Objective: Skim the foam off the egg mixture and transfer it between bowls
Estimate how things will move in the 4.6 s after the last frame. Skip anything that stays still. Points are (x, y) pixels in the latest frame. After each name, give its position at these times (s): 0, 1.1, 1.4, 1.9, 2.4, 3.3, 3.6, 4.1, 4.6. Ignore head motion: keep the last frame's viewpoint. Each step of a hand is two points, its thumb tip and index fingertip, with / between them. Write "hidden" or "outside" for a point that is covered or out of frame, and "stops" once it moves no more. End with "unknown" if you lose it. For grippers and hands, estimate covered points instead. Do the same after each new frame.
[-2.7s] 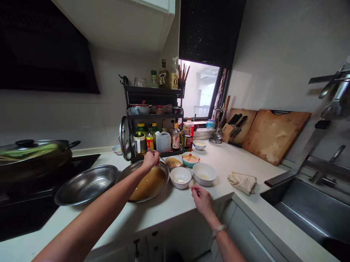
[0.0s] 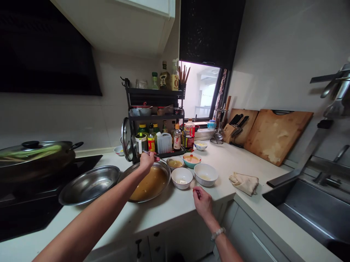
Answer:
metal ladle spoon: hidden (133, 167) (138, 162) (167, 158) (162, 161) (133, 166) (136, 162) (166, 158) (164, 160)

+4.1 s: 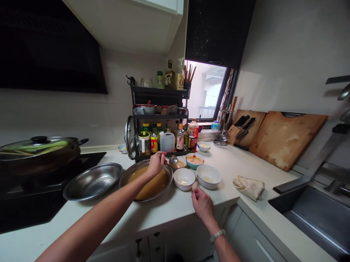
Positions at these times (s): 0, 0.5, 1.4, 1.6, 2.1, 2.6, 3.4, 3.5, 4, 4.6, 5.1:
metal ladle spoon: (168, 158) (166, 160) (133, 167) (134, 166) (167, 157) (166, 161) (133, 167) (134, 167) (166, 156) (167, 161) (156, 158)
left hand: (164, 154)/(167, 155) (156, 153)/(160, 153) (125, 166)/(130, 165) (128, 169)/(133, 168) (163, 153)/(166, 155) (155, 155)/(158, 154) (125, 168)/(131, 167) (127, 173)/(133, 170) (162, 153)/(165, 154) (157, 153)/(161, 154) (140, 152)/(144, 152)

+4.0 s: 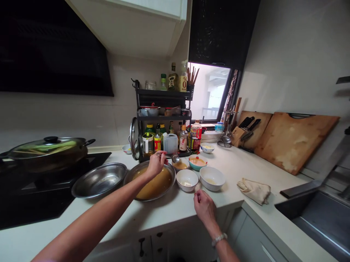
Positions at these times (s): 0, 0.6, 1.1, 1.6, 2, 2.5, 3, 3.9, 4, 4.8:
metal ladle spoon: (170, 156) (170, 161) (159, 158) (136, 169) (161, 156) (171, 161) (168, 160) (141, 165) (148, 159) (171, 162)
left hand: (166, 153)/(168, 154) (161, 154)/(164, 155) (144, 153)/(148, 152) (128, 175)/(134, 172) (152, 152)/(156, 152) (166, 156)/(170, 156) (156, 154)/(159, 153) (134, 169)/(140, 166) (139, 160)/(144, 158) (163, 156)/(167, 156)

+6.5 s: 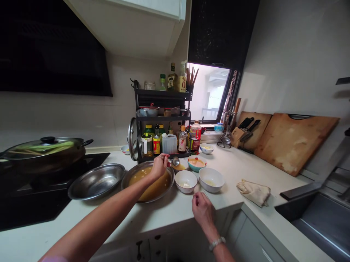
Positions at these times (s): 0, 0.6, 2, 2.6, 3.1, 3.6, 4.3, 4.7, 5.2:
metal ladle spoon: (171, 160) (170, 163) (170, 158) (170, 165) (161, 160) (135, 171) (171, 160) (171, 164) (169, 162)
left hand: (168, 156)/(170, 157) (160, 157)/(162, 157) (166, 158)/(168, 157) (159, 159)/(163, 157) (147, 155)/(150, 154) (127, 178)/(133, 174) (169, 157)/(171, 158) (164, 159)/(167, 159) (156, 156)/(158, 155)

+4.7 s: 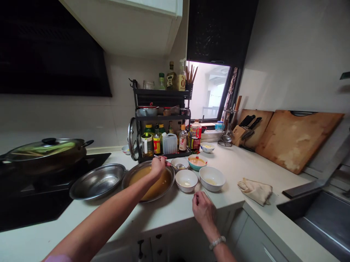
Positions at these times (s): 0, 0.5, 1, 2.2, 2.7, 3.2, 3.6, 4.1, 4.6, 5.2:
metal ladle spoon: (171, 164) (169, 162) (141, 170) (172, 163) (169, 164) (145, 167) (136, 174) (166, 159) (173, 162) (168, 163)
left hand: (164, 158)/(167, 158) (156, 156)/(158, 155) (128, 165)/(133, 165) (167, 158)/(170, 159) (157, 158)/(158, 157) (130, 161)/(135, 161) (128, 179)/(132, 177) (163, 161)/(166, 160) (170, 163)/(172, 163) (156, 156)/(157, 155)

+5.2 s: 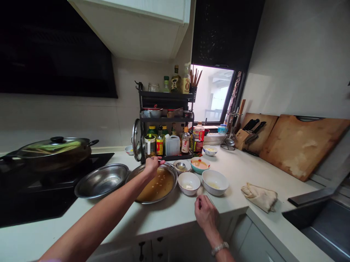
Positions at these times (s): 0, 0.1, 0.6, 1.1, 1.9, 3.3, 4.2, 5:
metal ladle spoon: (171, 164) (167, 162) (144, 171) (156, 162) (175, 166) (147, 189) (160, 189) (208, 164)
left hand: (159, 158)/(161, 157) (155, 157)/(158, 156) (135, 167)/(138, 167) (148, 159)/(152, 159) (168, 158)/(171, 160) (145, 200)/(154, 198) (118, 201)/(120, 197) (130, 198)/(128, 189)
right hand: (199, 198)/(197, 202) (199, 198)/(197, 201) (199, 198)/(197, 201) (199, 198)/(197, 201) (199, 198)/(197, 201) (170, 209)/(170, 197) (162, 196)/(158, 199) (211, 163)/(210, 163)

